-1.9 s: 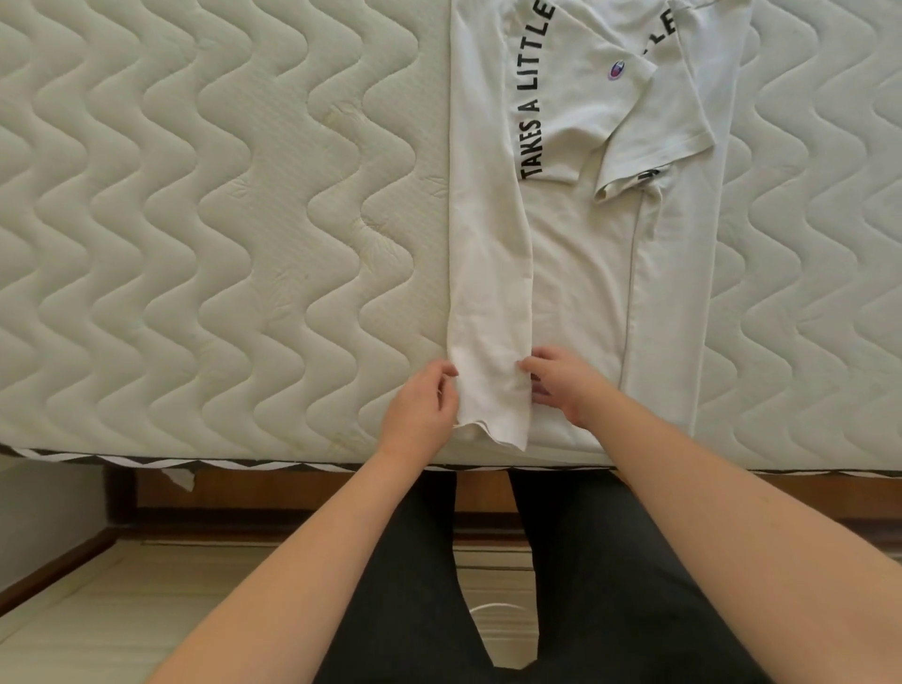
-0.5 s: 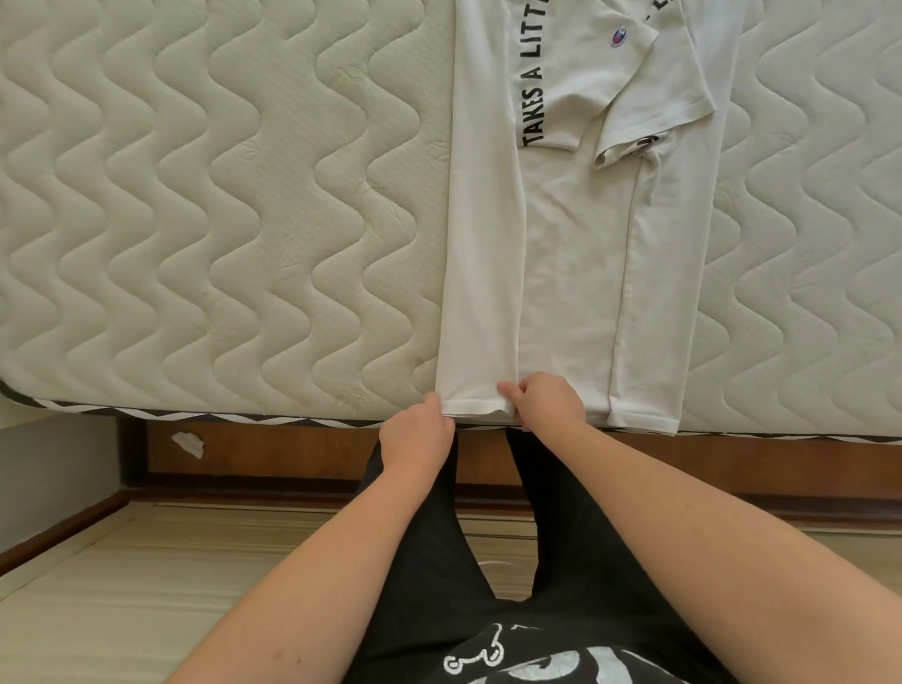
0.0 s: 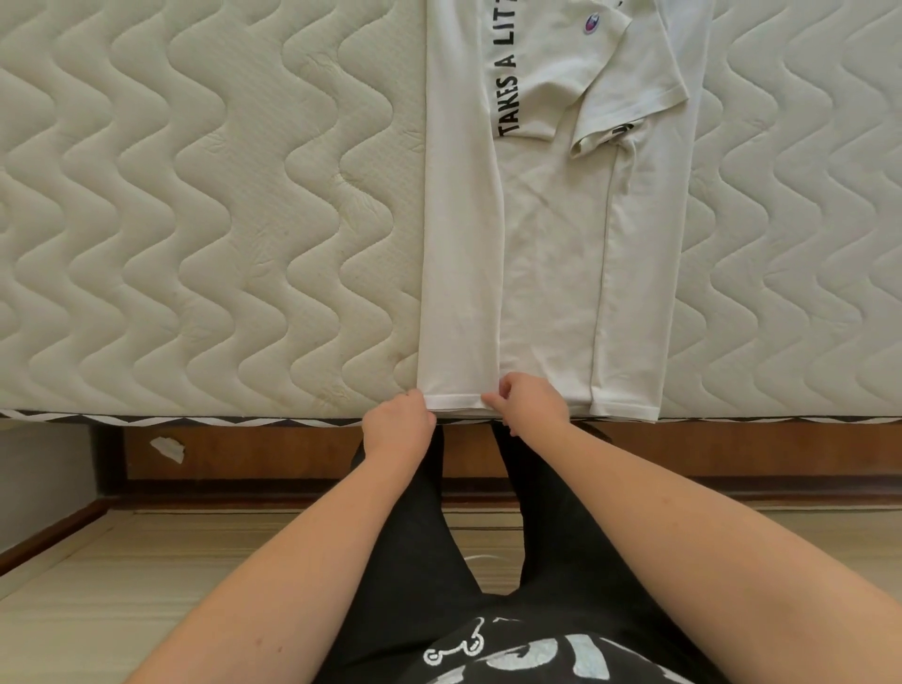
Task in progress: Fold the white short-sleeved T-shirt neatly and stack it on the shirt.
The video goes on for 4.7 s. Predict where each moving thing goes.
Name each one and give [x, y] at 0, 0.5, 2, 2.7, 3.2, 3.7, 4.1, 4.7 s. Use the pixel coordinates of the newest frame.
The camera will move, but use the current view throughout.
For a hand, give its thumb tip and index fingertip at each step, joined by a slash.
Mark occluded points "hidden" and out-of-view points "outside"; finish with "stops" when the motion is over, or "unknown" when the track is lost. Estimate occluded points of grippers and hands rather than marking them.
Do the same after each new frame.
left hand: [416, 410]/[412, 415] [436, 228]/[416, 215] [436, 18]/outside outside outside outside outside/[500, 6] [507, 65]/[487, 33]
right hand: [484, 392]/[501, 402] [499, 220]/[512, 214] [552, 90]/[566, 108] [558, 93]/[576, 102] [581, 53]/[609, 76] [596, 62]/[576, 54] [543, 107]/[577, 55] [566, 119]/[566, 99]

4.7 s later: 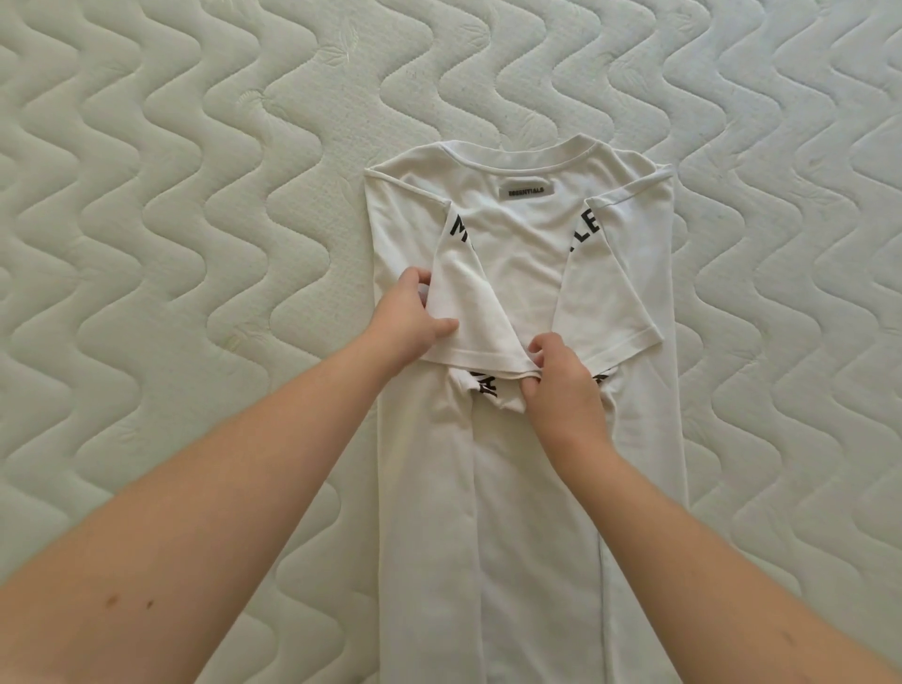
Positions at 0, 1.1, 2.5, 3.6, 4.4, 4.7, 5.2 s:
white short-sleeved T-shirt: [531, 430] [533, 428] [528, 424] [532, 433] [535, 447] [539, 459] [532, 442]
left hand: [458, 318]/[434, 282] [400, 178]/[386, 177] [377, 302]/[376, 315] outside/[409, 663] outside outside [614, 615]/[593, 606]
right hand: [531, 375]/[528, 352] [436, 228]/[440, 224] [495, 328]/[516, 318] outside outside outside outside

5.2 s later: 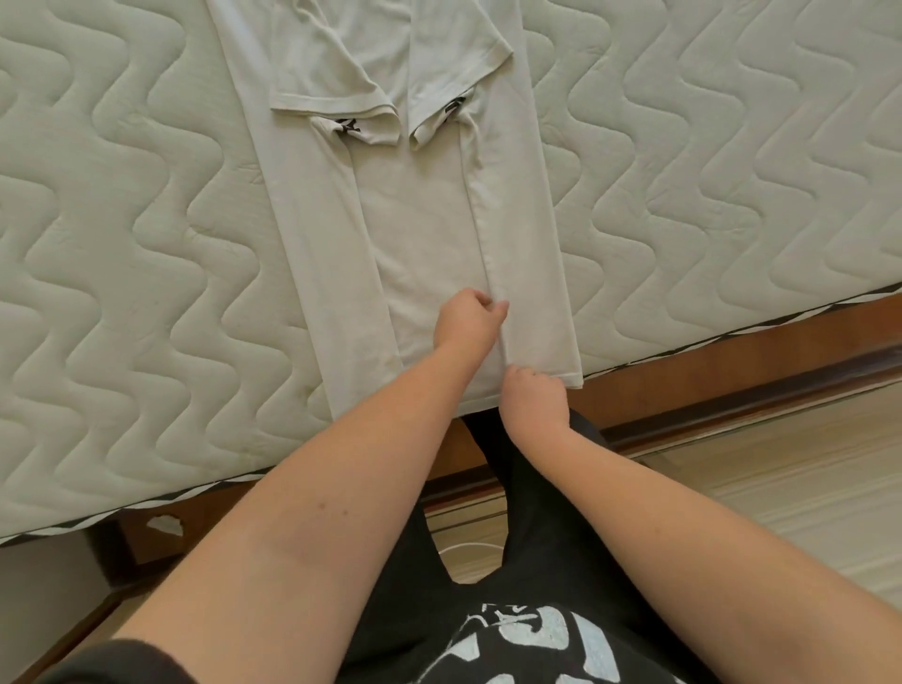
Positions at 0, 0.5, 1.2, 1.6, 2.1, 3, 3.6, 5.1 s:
white short-sleeved T-shirt: [406, 169] [410, 171] [404, 168] [387, 176] [361, 171] [387, 286] [397, 169] [395, 161]
left hand: [498, 300]/[487, 305] [492, 329]/[475, 335] [354, 419]/[345, 418] [336, 443]/[335, 389] [267, 389]/[282, 370] [215, 420]/[258, 408] [215, 129]/[270, 133] [264, 71]/[263, 59]
right hand: [518, 391]/[520, 382] [545, 345]/[565, 348] [561, 357]/[582, 332] [583, 398]/[549, 350] [588, 328]/[583, 305] [665, 330]/[615, 303] [527, 56]/[494, 43] [485, 37]/[499, 22]

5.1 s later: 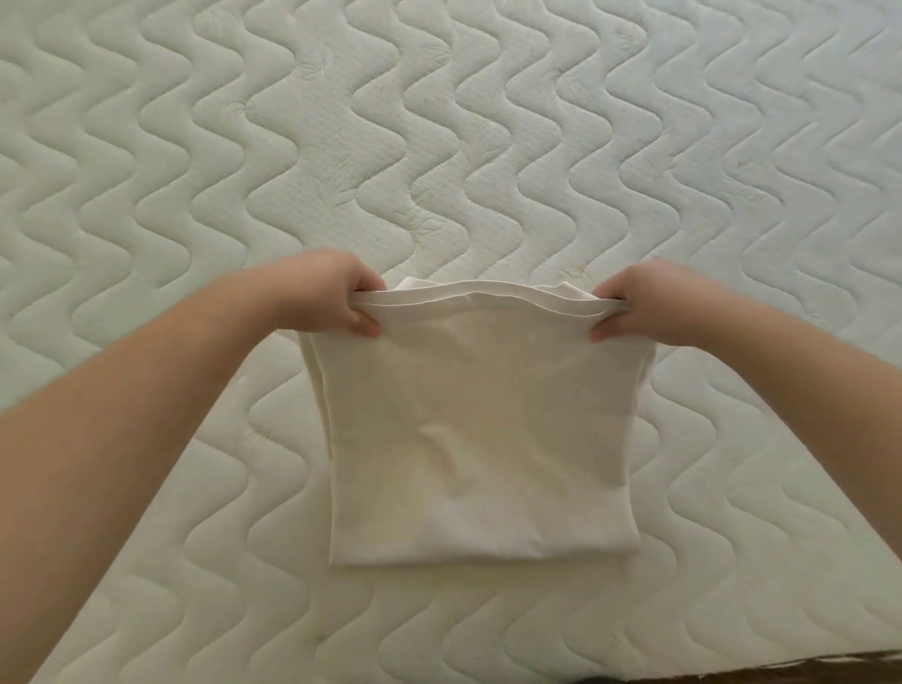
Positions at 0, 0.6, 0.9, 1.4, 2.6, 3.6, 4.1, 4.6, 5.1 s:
white short-sleeved T-shirt: [482, 423] [474, 203] [452, 333] [450, 353] stops
left hand: [378, 331]/[381, 326] [144, 202]/[193, 179] [317, 444]/[340, 418] [473, 503]/[472, 473] [314, 454]/[285, 459] [339, 451]/[331, 467] [381, 469]/[381, 472] [322, 431]/[288, 434] [348, 450]/[336, 440]
right hand: [593, 333]/[611, 328] [773, 224]/[711, 190] [593, 454]/[564, 428] [614, 477]/[620, 445] [568, 470]/[563, 500] [509, 467]/[504, 484] [510, 478]/[503, 494] [526, 460]/[521, 470] [533, 456]/[537, 461]

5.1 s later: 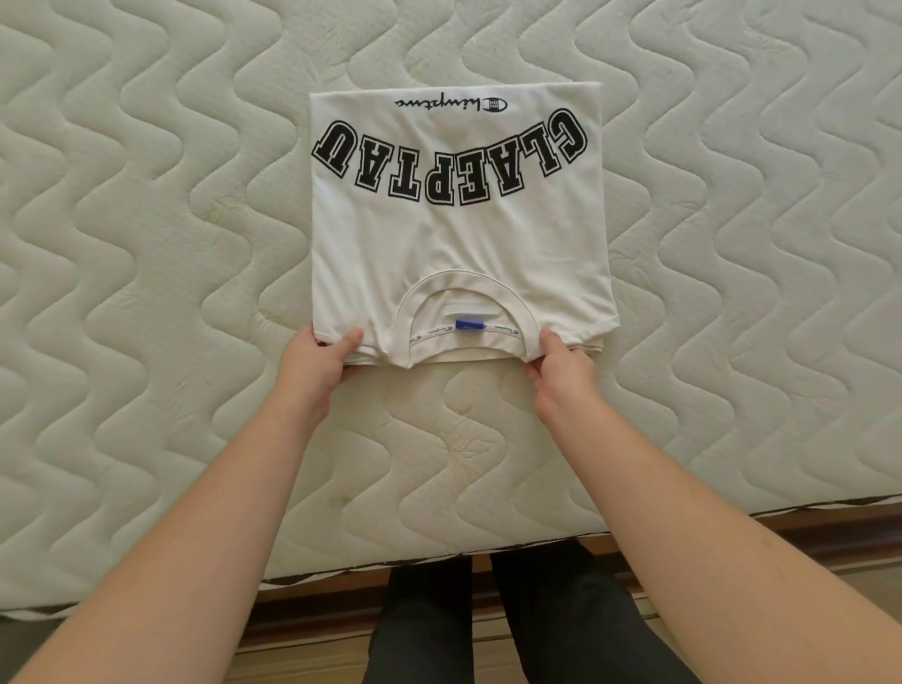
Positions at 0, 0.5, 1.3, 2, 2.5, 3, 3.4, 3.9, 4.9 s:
white short-sleeved T-shirt: [459, 223] [503, 244] [565, 265] [571, 278] [573, 271] [705, 317] [832, 444] hidden hidden
left hand: [359, 331]/[347, 323] [502, 387]/[494, 383] [644, 348]/[638, 350] [667, 254]/[655, 218] [652, 240]/[648, 219] [674, 225]/[662, 225] [534, 345]/[540, 274] unknown
right hand: [539, 330]/[543, 334] [645, 296]/[646, 294] [649, 388]/[622, 414] [534, 401]/[534, 405] [588, 369]/[568, 377] [798, 398]/[781, 371] outside unknown

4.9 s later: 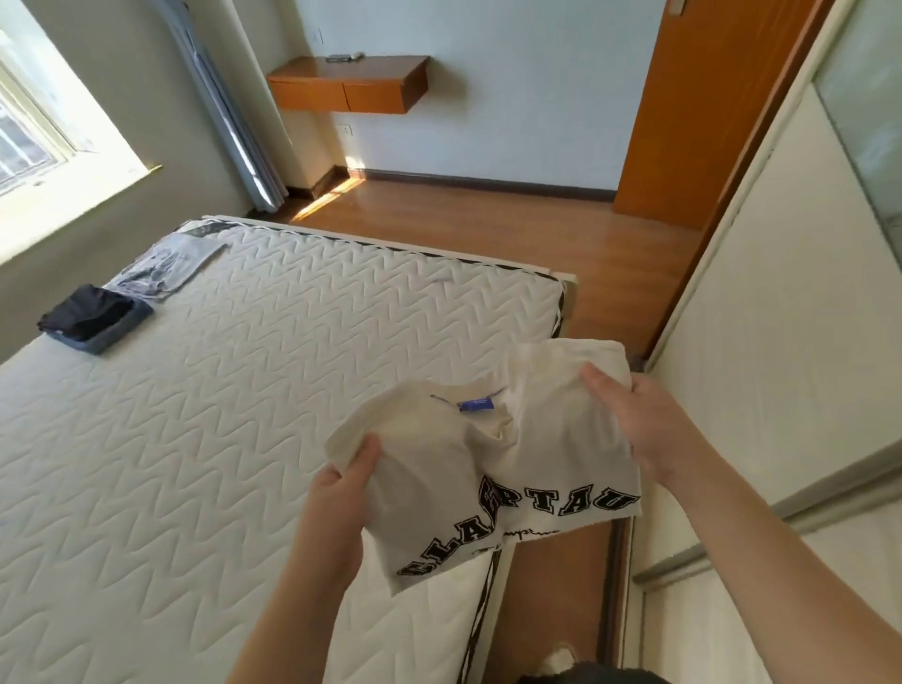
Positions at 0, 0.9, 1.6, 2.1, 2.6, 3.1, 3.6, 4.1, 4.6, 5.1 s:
white short-sleeved T-shirt: [493, 465] [545, 323] [548, 249] [554, 210] [543, 157] [527, 154] [539, 133] [558, 98] [551, 78] [501, 72]
left hand: [379, 437]/[391, 445] [448, 295]/[456, 303] [486, 234]/[481, 237] [502, 201]/[496, 206] [510, 149]/[496, 161] [493, 153]/[486, 160] [502, 124]/[498, 142] [524, 94]/[523, 108] [520, 76]/[519, 87] [466, 71]/[464, 78]
right hand: [582, 360]/[563, 385] [648, 266]/[636, 281] [640, 182]/[627, 204] [614, 156]/[606, 173] [574, 120]/[571, 134] [555, 116]/[550, 130] [568, 100]/[563, 114] [581, 71]/[575, 89] [569, 57]/[562, 70] [509, 45]/[505, 53]

